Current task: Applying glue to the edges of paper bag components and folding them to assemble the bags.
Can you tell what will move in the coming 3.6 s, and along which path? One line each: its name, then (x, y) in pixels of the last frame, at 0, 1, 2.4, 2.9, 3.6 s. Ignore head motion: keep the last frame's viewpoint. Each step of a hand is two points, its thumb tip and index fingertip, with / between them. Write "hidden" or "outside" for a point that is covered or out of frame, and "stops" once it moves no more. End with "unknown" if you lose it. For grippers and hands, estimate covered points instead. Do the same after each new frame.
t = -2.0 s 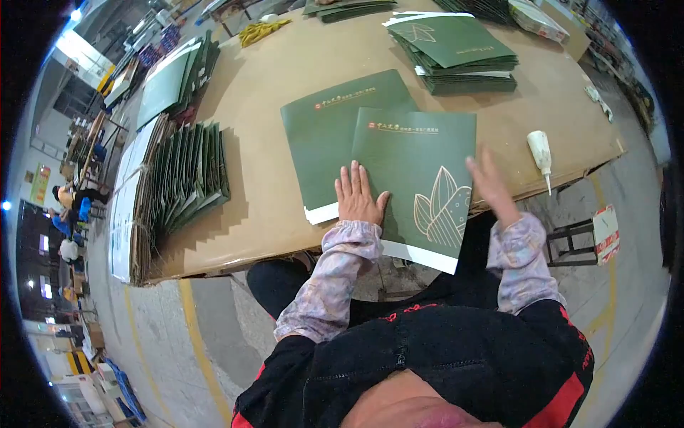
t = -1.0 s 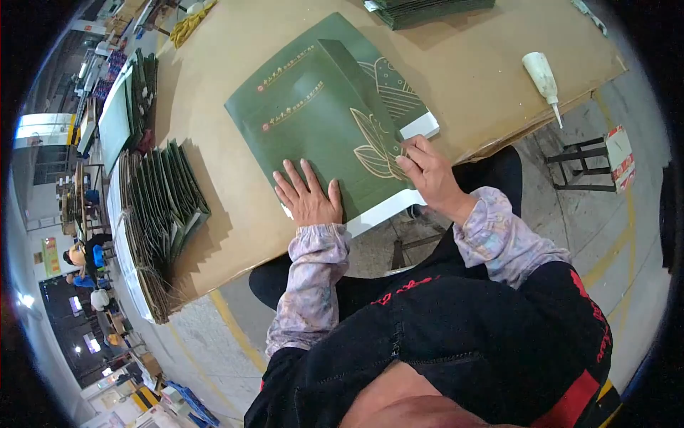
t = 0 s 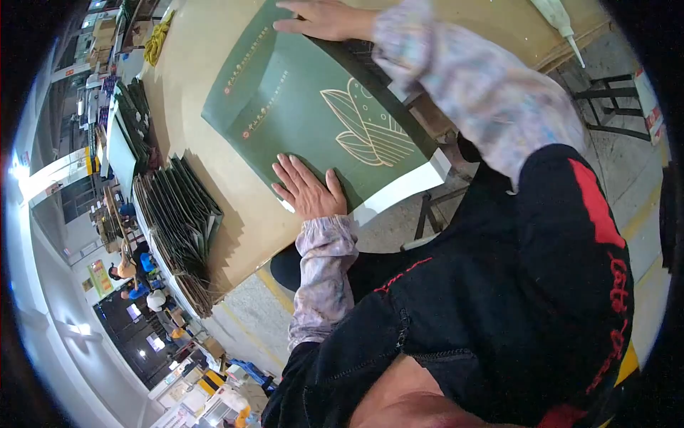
right hand: (292, 25)/(289, 10) (427, 131)/(405, 101) (337, 59)/(349, 50) (292, 34)/(308, 25) (297, 61)/(269, 54)

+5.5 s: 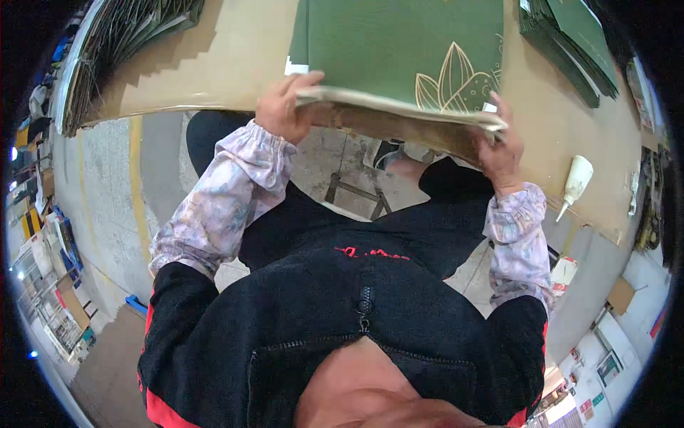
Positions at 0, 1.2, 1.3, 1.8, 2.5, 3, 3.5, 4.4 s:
green paper bag with gold leaf print: (401, 53) (416, 23) (410, 31) (410, 23) (412, 8) (424, 10) (429, 28) (435, 47)
left hand: (322, 103)/(321, 78) (395, 65)/(397, 33) (385, 63)/(389, 30) (350, 46)/(345, 7) (348, 44)/(334, 26) (333, 57)/(316, 53) (341, 68)/(326, 67) (384, 97)/(366, 75)
right hand: (468, 128)/(486, 98) (409, 54)/(393, 18) (435, 51)/(423, 18) (477, 50)/(487, 22) (483, 51)/(497, 33) (496, 96)/(522, 91) (501, 111)/(503, 110) (509, 109)/(510, 106)

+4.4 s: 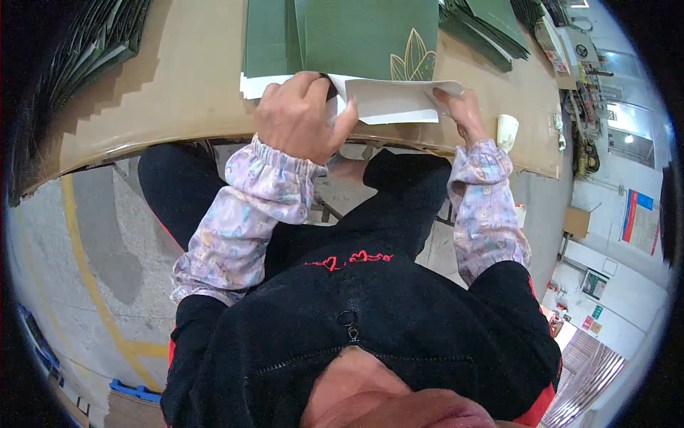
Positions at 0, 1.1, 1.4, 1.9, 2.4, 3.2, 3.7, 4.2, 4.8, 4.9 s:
green paper bag with gold leaf print: (372, 51) (371, 51) (373, 54) (375, 45) (327, 29) (322, 25) (325, 23) (321, 32) (319, 34) (316, 34)
left hand: (347, 101)/(328, 84) (351, 106)/(335, 98) (371, 123)/(354, 110) (356, 116)/(343, 101) (253, 58)/(240, 54) (222, 56)/(211, 50) (221, 47)/(202, 47) (225, 59)/(218, 46) (203, 70)/(215, 32) (211, 68)/(213, 32)
right hand: (436, 93)/(436, 90) (440, 99)/(439, 90) (438, 89)/(445, 84) (444, 86)/(450, 80) (398, 79)/(404, 74) (372, 69)/(379, 60) (366, 74)/(379, 62) stops

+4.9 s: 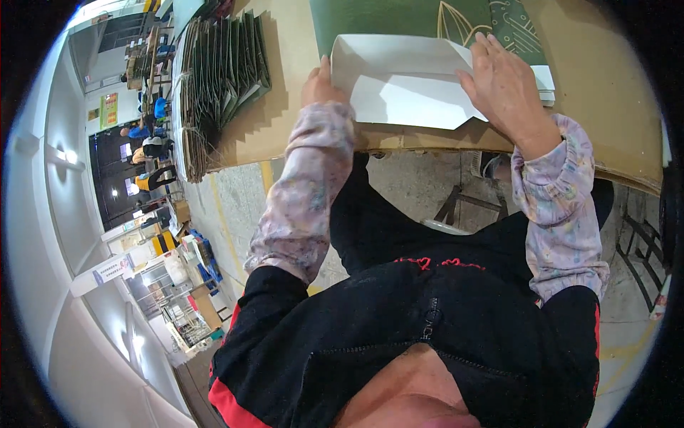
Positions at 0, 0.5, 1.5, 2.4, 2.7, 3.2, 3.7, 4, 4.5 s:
green paper bag with gold leaf print: (406, 37) (406, 32) (439, 48) (436, 43) (431, 49) (433, 48) (433, 51) (438, 50) (435, 56)
left hand: (336, 87)/(326, 57) (331, 73)/(329, 56) (419, 115)/(387, 66) (388, 86)/(377, 56) (385, 83)/(380, 70) (402, 75)/(398, 42) (408, 80)/(403, 58) (406, 77)/(399, 54) (397, 95)/(401, 91)
right hand: (464, 70)/(478, 52) (455, 72)/(486, 48) (492, 84)/(496, 40) (517, 74)/(516, 51) (520, 76)/(524, 64) (472, 64)/(467, 32) (477, 59)/(467, 31) (514, 77)/(500, 55) (512, 95)/(483, 67)

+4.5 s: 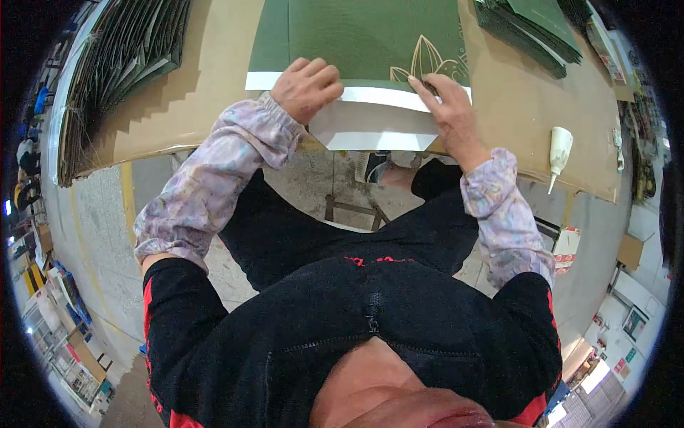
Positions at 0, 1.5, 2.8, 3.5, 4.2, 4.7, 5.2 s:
green paper bag with gold leaf print: (376, 62) (387, 80) (382, 51) (382, 58) (387, 48) (381, 46) (365, 31)
white glue bottle with nozzle: (560, 151) (560, 151) (560, 151) (560, 151) (565, 155) (510, 50) (345, 34)
left hand: (324, 91)/(333, 87) (313, 142)/(320, 124) (312, 109)/(308, 109) (323, 114)/(318, 100) (327, 60)/(321, 58) (319, 60)/(319, 55) (324, 60)/(326, 55)
right hand: (433, 106)/(416, 80) (442, 155)/(440, 144) (446, 124)/(438, 107) (511, 126)/(527, 115) (563, 152)/(577, 148) (512, 63)/(537, 20) (352, 56)/outside

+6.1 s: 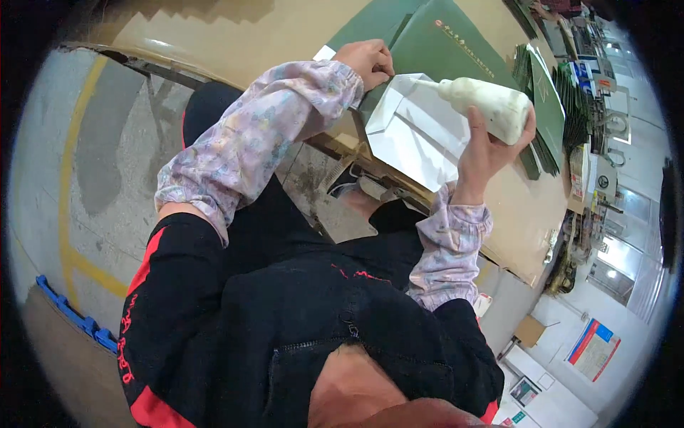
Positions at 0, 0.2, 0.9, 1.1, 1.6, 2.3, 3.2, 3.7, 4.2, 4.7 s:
green paper bag with gold leaf print: (436, 86) (435, 85) (436, 99) (436, 103) (430, 96) (431, 97) (441, 105) stops
white glue bottle with nozzle: (486, 105) (473, 101) (533, 165) (530, 203) (524, 188) (533, 171) (504, 187) (454, 154) (446, 147) (447, 157)
left hand: (385, 78)/(385, 75) (386, 78)/(387, 75) (378, 76)/(382, 72) (371, 75)/(375, 71) (365, 74)/(371, 69) (366, 73)/(372, 69) (361, 96)/(372, 87) (355, 109)/(376, 92) stops
right hand: (467, 108)/(527, 105) (454, 105)/(515, 97) (532, 168)/(545, 163) (534, 206)/(538, 200) (523, 187)/(528, 185) (527, 161)/(542, 170) (505, 198)/(518, 179) (435, 155)/(486, 134) (422, 147)/(473, 123) (422, 158)/(472, 134)

